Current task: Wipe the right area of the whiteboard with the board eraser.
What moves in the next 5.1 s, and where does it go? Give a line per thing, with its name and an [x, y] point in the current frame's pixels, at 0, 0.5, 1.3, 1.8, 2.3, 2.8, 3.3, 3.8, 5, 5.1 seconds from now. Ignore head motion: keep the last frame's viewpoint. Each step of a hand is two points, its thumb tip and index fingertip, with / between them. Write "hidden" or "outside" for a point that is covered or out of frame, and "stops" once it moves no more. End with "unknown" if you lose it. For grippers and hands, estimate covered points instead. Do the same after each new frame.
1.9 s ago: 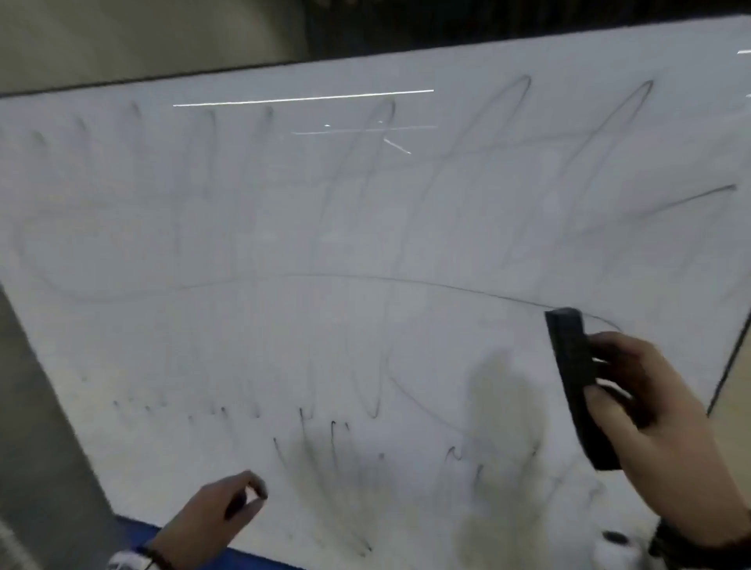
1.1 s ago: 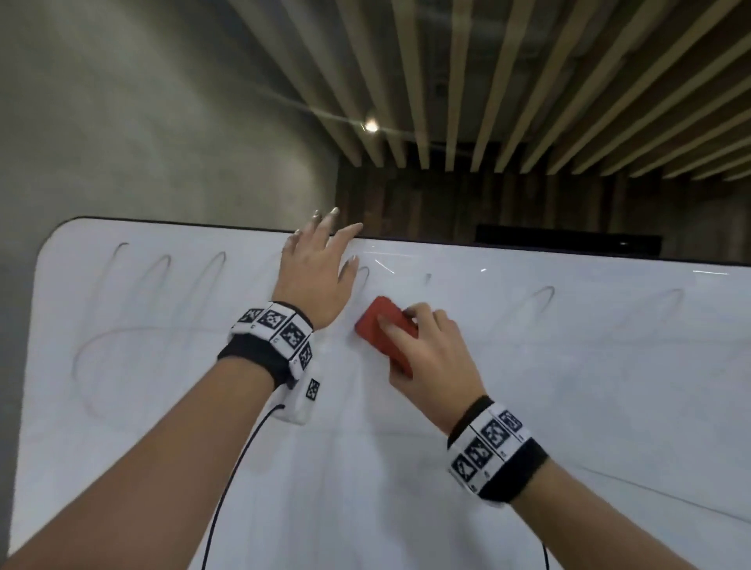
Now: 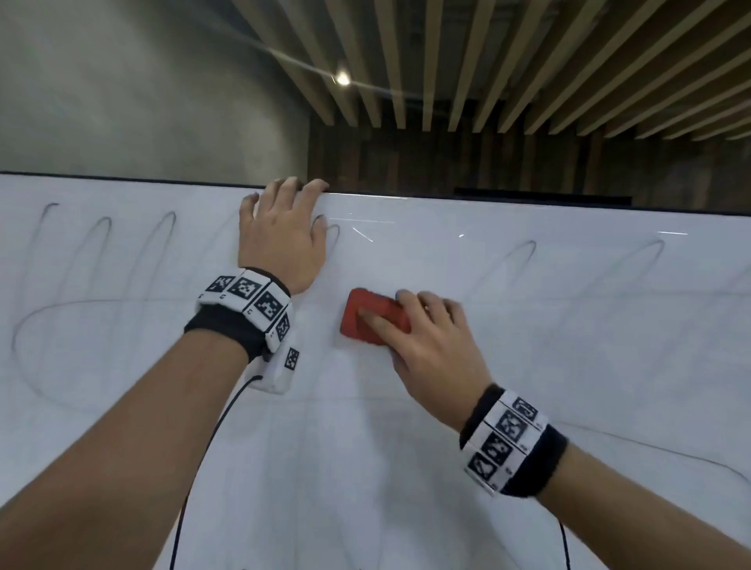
red board eraser with black felt: [383, 320] [436, 302] [482, 283] [611, 231] [633, 253] [547, 302] [552, 341] [613, 302] outside [699, 293]
left hand: [319, 218]/[317, 188] [367, 220]/[369, 190] [366, 220]/[368, 191] [391, 226]/[403, 187] [453, 230]/[462, 195] [451, 228]/[460, 193] [453, 229]/[459, 194] [454, 230]/[461, 195] [620, 255]/[611, 206] [616, 257]/[609, 206]
right hand: [402, 339]/[376, 304] [456, 324]/[432, 287] [489, 305]/[485, 262] [596, 253]/[620, 202] [615, 275]/[641, 230] [552, 327]/[551, 282] [565, 357]/[545, 324] [618, 325]/[614, 283] outside [700, 319]/[714, 271]

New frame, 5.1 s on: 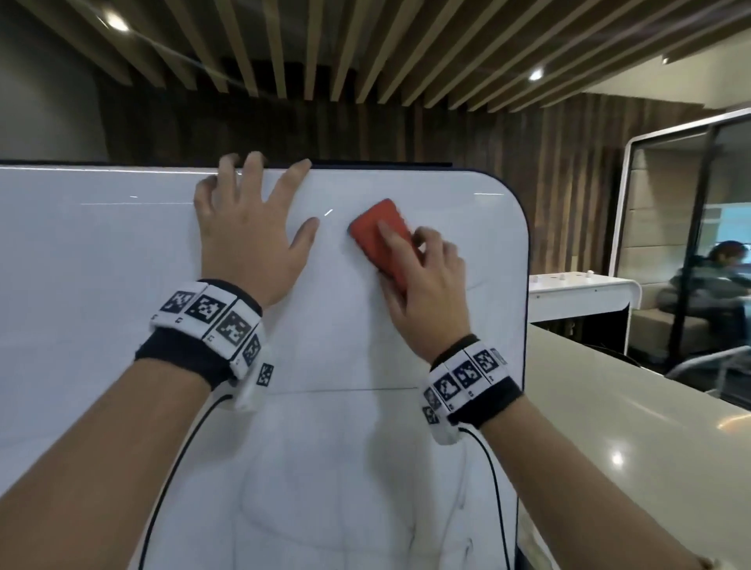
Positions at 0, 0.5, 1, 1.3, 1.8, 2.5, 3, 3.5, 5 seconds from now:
red board eraser with black felt: [386, 243] [410, 228] [394, 241] [499, 368] [502, 360] [493, 392] [479, 402] [445, 425] [311, 363]
left hand: [308, 216]/[293, 164] [307, 218]/[292, 163] [305, 222]/[290, 165] [306, 224]/[294, 165] [305, 222]/[288, 163] [306, 226]/[293, 165] [305, 226]/[290, 164] [305, 235]/[288, 175] [209, 301]/[196, 247]
right hand: [389, 267]/[394, 221] [406, 254]/[416, 210] [400, 267]/[396, 224] [473, 379]/[505, 354] [476, 367]/[505, 339] [471, 397]/[506, 377] [453, 409]/[482, 379] [426, 442]/[450, 407] [310, 393]/[310, 350]

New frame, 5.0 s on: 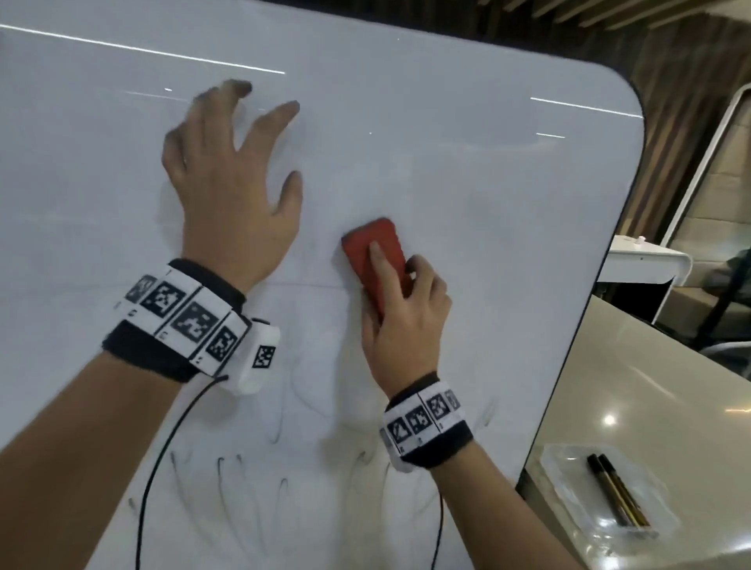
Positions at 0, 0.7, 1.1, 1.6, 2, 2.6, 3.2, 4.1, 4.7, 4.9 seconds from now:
red board eraser with black felt: [378, 263] [383, 289] [342, 236] [345, 255] [366, 375] [351, 386] [311, 368] [254, 392] [247, 401] [198, 247]
left hand: [291, 174]/[283, 108] [260, 226]/[231, 173] [265, 223]/[235, 172] [224, 245]/[191, 183] [216, 251]/[188, 188] [213, 253]/[185, 193] [198, 248]/[183, 195] [100, 256]/[106, 211] [76, 284]/[48, 230] [76, 283]/[47, 230]
right hand: [371, 293]/[379, 250] [387, 316]/[382, 280] [362, 263]/[341, 227] [378, 265]/[341, 249] [394, 375]/[357, 381] [376, 379]/[352, 392] [343, 368]/[315, 376] [281, 387]/[257, 393] [277, 396]/[257, 405] [224, 268]/[193, 258]

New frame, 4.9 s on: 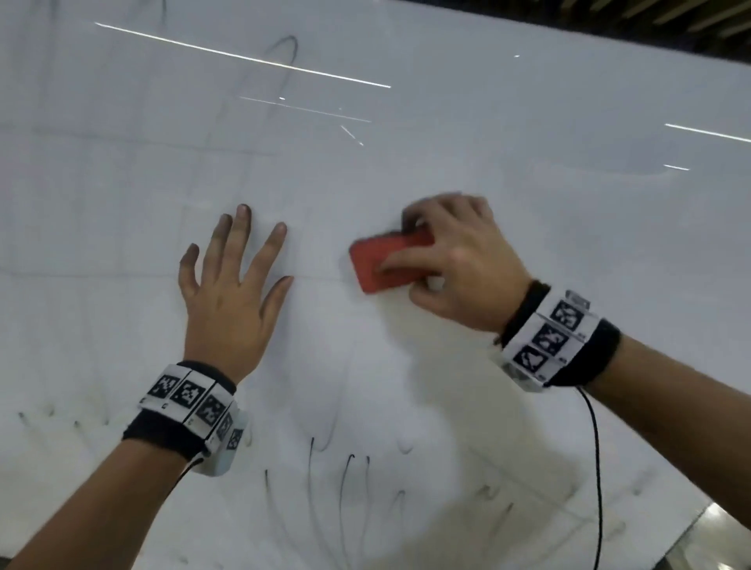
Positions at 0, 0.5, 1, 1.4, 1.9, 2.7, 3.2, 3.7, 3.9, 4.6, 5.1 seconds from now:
red board eraser with black felt: [395, 259] [378, 222] [363, 120] [307, 199] [303, 254] [340, 402] [307, 417] [321, 491] [433, 383] [374, 469] [468, 409]
left hand: [281, 275]/[270, 226] [265, 277]/[267, 226] [214, 192]/[213, 134] [199, 171]/[207, 114] [191, 178]/[204, 118] [296, 273]/[293, 219] [300, 271]/[290, 217] [304, 281]/[289, 220] [335, 323]/[330, 263] [382, 362]/[380, 318] [392, 363]/[381, 319]
right hand: [417, 283]/[387, 268] [394, 254]/[367, 228] [374, 161]/[356, 112] [316, 235]/[294, 200] [326, 283]/[297, 252] [357, 428]/[333, 408] [325, 440]/[301, 425] [345, 514]/[317, 502] [428, 398]/[424, 377] [392, 482]/[378, 470] [466, 433]/[472, 413]

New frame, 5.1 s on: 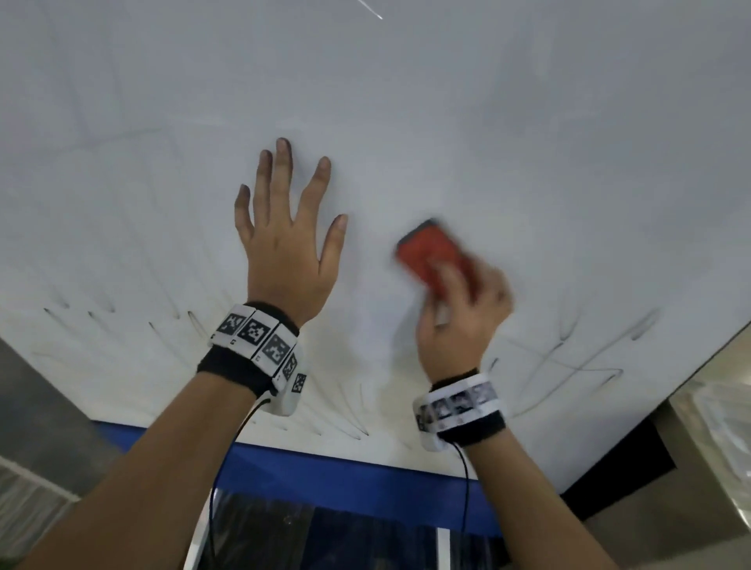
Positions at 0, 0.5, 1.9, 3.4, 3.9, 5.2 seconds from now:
red board eraser with black felt: [437, 261] [624, 227] [476, 337] [580, 379] [564, 443] [530, 466]
left hand: [335, 214]/[316, 163] [405, 217]/[396, 153] [429, 258]/[402, 202] [463, 283]/[394, 226] [504, 373]/[449, 366] [440, 295]/[376, 256]
right hand: [436, 287]/[439, 263] [589, 248]/[621, 217] [485, 353]/[483, 334] [551, 379]/[586, 377] [560, 431]/[578, 446] [542, 462]/[521, 447]

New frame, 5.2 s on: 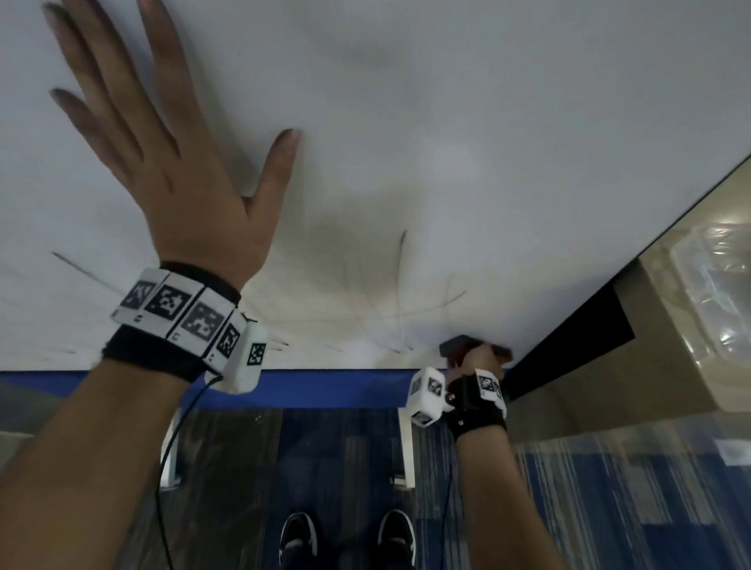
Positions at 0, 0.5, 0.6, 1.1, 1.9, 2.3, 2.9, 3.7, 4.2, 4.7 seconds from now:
red board eraser with black felt: [474, 350] [428, 365] [441, 352] [432, 355] [445, 269] [454, 304] [397, 365] [406, 312] [376, 311] [326, 359]
left hand: [281, 124]/[144, 55] [278, 135]/[153, 59] [281, 138]/[159, 57] [278, 138]/[157, 67] [292, 160]/[179, 85] [291, 170]/[178, 98] [294, 171]/[187, 98] [294, 176]/[196, 107] [292, 185]/[206, 110] [127, 205]/[15, 134]
right hand: [487, 345]/[466, 332] [433, 358]/[443, 364] [441, 345]/[455, 354] [430, 347]/[451, 363] [412, 273]/[452, 264] [430, 318]/[449, 304] [390, 357]/[413, 360] [400, 312]/[422, 314] [369, 314]/[375, 311] [320, 354]/[337, 360]

